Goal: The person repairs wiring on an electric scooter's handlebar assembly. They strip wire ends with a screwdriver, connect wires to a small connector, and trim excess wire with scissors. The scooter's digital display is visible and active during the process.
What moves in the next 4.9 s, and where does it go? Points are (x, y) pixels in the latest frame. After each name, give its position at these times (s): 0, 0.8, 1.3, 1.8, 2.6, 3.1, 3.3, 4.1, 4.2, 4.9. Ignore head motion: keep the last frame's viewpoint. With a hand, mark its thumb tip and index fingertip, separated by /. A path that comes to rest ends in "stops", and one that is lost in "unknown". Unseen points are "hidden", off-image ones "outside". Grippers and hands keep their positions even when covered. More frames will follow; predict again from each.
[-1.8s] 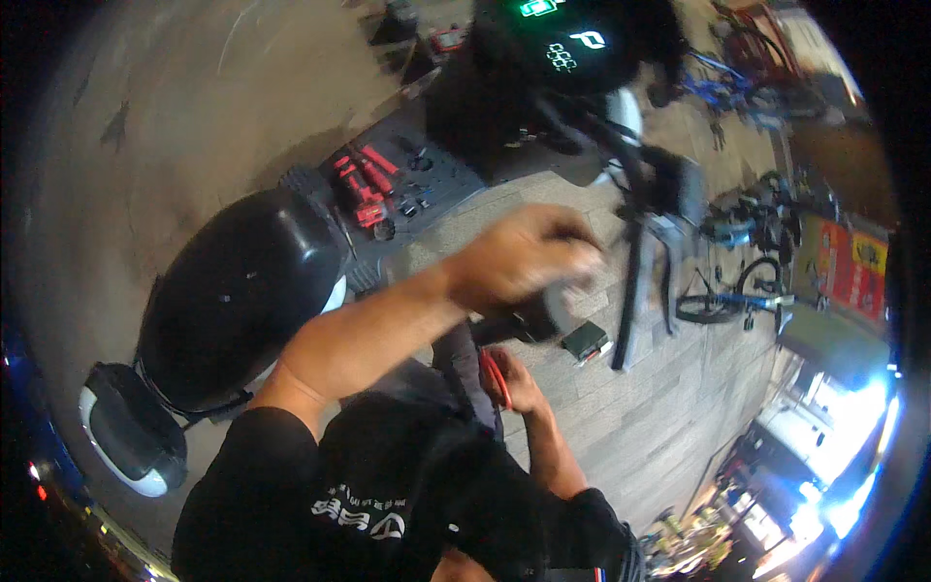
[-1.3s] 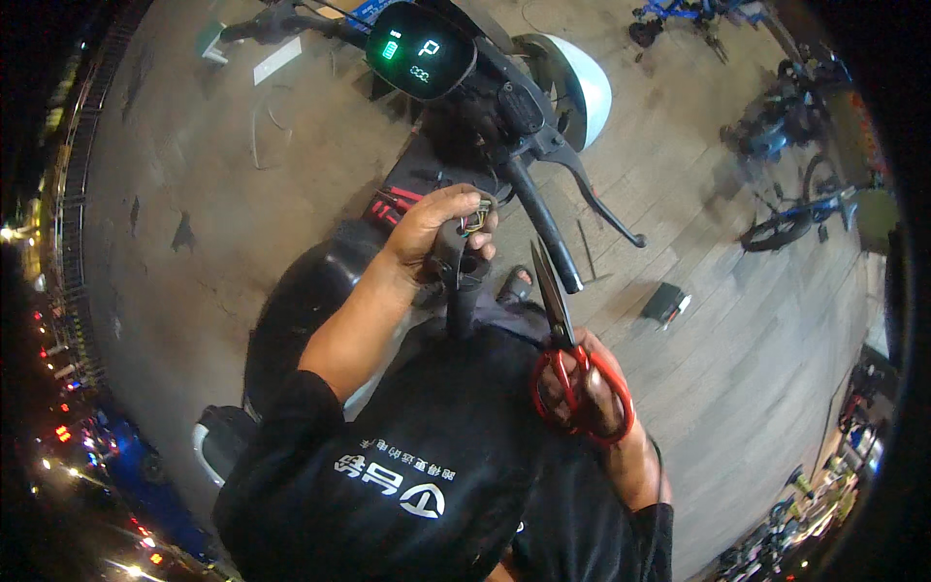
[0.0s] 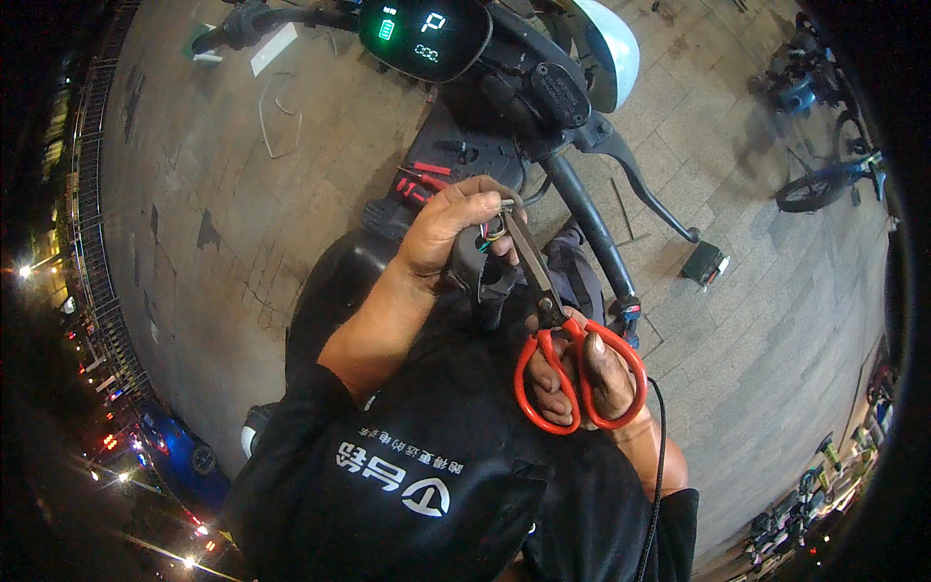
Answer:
black throttle grip with wired connector: (482, 266) (480, 271) (456, 275) (457, 284) (490, 278) (492, 279) (491, 280) (485, 281) (480, 283) (470, 285)
left hand: (487, 196)/(514, 198) (486, 205)/(511, 203) (445, 217)/(457, 219) (437, 223)/(453, 224) (476, 216)/(495, 216) (480, 217)/(499, 215) (478, 219)/(497, 217) (472, 221)/(488, 223) (463, 222)/(479, 224) (449, 222)/(470, 221)
right hand: (601, 334)/(531, 323) (597, 338)/(529, 333) (571, 317)/(550, 360) (585, 306)/(557, 347) (598, 322)/(546, 331) (599, 322)/(543, 331) (597, 324)/(542, 334) (593, 326)/(548, 339) (588, 326)/(552, 344) (582, 325)/(545, 342)

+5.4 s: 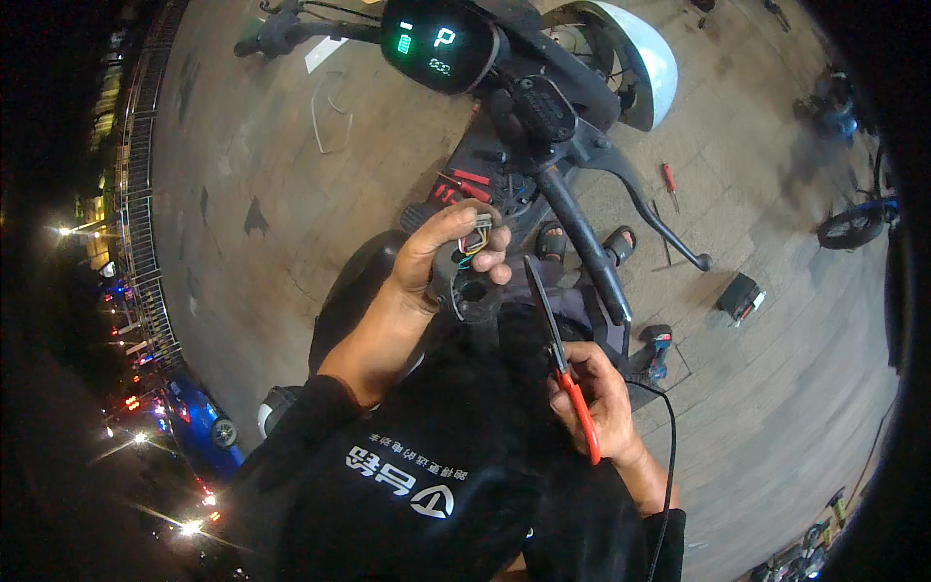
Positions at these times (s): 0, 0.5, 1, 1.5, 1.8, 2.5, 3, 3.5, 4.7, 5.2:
red-handled scissors: (560, 362) (544, 338) (543, 335) (538, 333) (539, 330) (537, 332) (528, 331) (524, 329) (542, 324) (542, 328)
black throttle grip with wired connector: (467, 284) (472, 286) (471, 285) (471, 285) (469, 284) (468, 285) (460, 290) (440, 296) (466, 287) (464, 292)
left hand: (463, 212)/(489, 214) (470, 213)/(500, 210) (468, 214)/(498, 211) (469, 213)/(497, 211) (467, 213)/(496, 209) (467, 219)/(492, 215) (442, 225)/(465, 220) (419, 234)/(438, 222) (447, 222)/(469, 207) (438, 230)/(461, 216)
right hand: (545, 398)/(552, 353) (562, 363)/(532, 349) (562, 358)/(528, 349) (555, 354)/(525, 346) (554, 351)/(525, 344) (562, 347)/(523, 348) (548, 349)/(521, 364) (549, 338)/(500, 358) (577, 330)/(524, 345) (576, 337)/(529, 353)

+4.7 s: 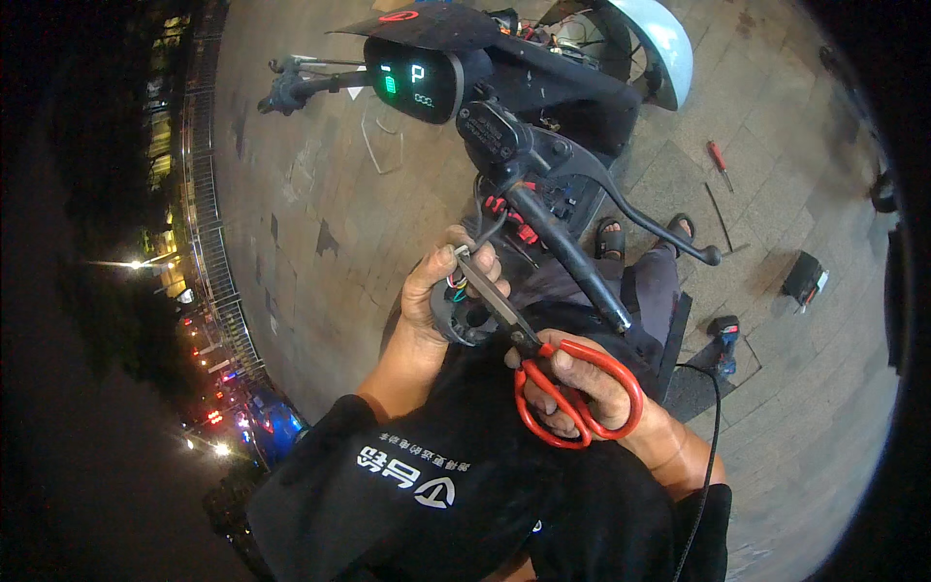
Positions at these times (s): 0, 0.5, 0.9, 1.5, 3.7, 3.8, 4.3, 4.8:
black throttle grip with wired connector: (464, 311) (466, 315) (453, 315) (448, 330) (470, 313) (469, 314) (467, 314) (474, 326)
left hand: (441, 255)/(459, 239) (436, 262)/(457, 246) (420, 264)/(442, 249) (415, 280)/(436, 251) (444, 261)/(464, 246) (440, 262)/(461, 251) (440, 265)/(458, 252) (445, 277)/(465, 261)
right hand: (559, 348)/(516, 362) (559, 355)/(520, 370) (550, 347)/(536, 385) (555, 348)/(540, 382) (564, 354)/(524, 365) (559, 355)/(522, 366) (554, 353)/(519, 371) (561, 368)/(523, 377)

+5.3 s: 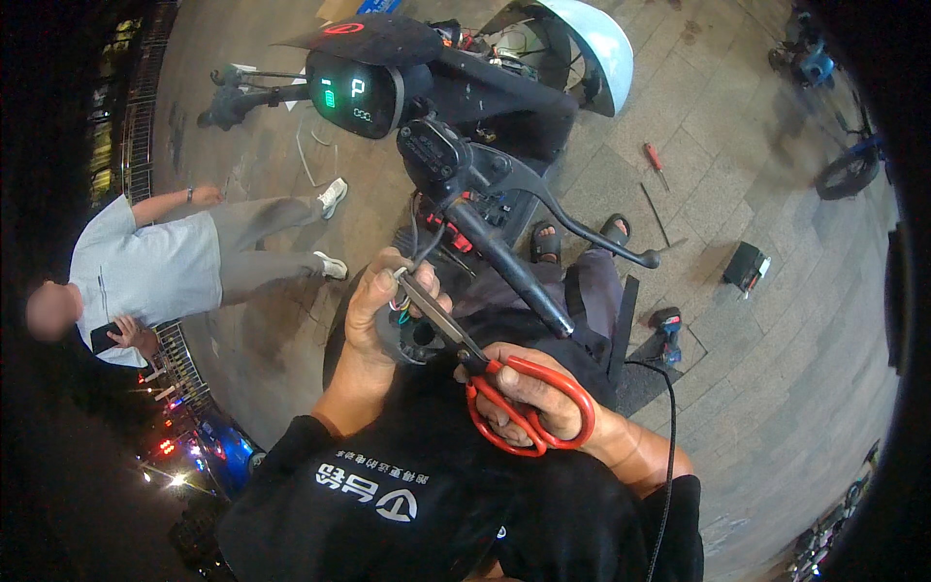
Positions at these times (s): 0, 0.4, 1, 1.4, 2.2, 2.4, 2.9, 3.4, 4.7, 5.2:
red-handled scissors: (477, 361) (473, 347) (476, 358) (481, 359) (480, 355) (479, 356) (498, 364) (499, 356) (488, 354) (487, 352)
left hand: (379, 280)/(402, 263) (374, 265)/(394, 247) (388, 260)/(412, 254) stops
right hand: (504, 367)/(466, 380) (499, 350)/(461, 366) (505, 365)/(464, 373) (509, 370)/(469, 373) (505, 366)/(469, 370) (502, 367)/(468, 368) (495, 406)/(504, 345) (508, 389)/(505, 332) (499, 383)/(492, 328) (498, 382)/(492, 326)

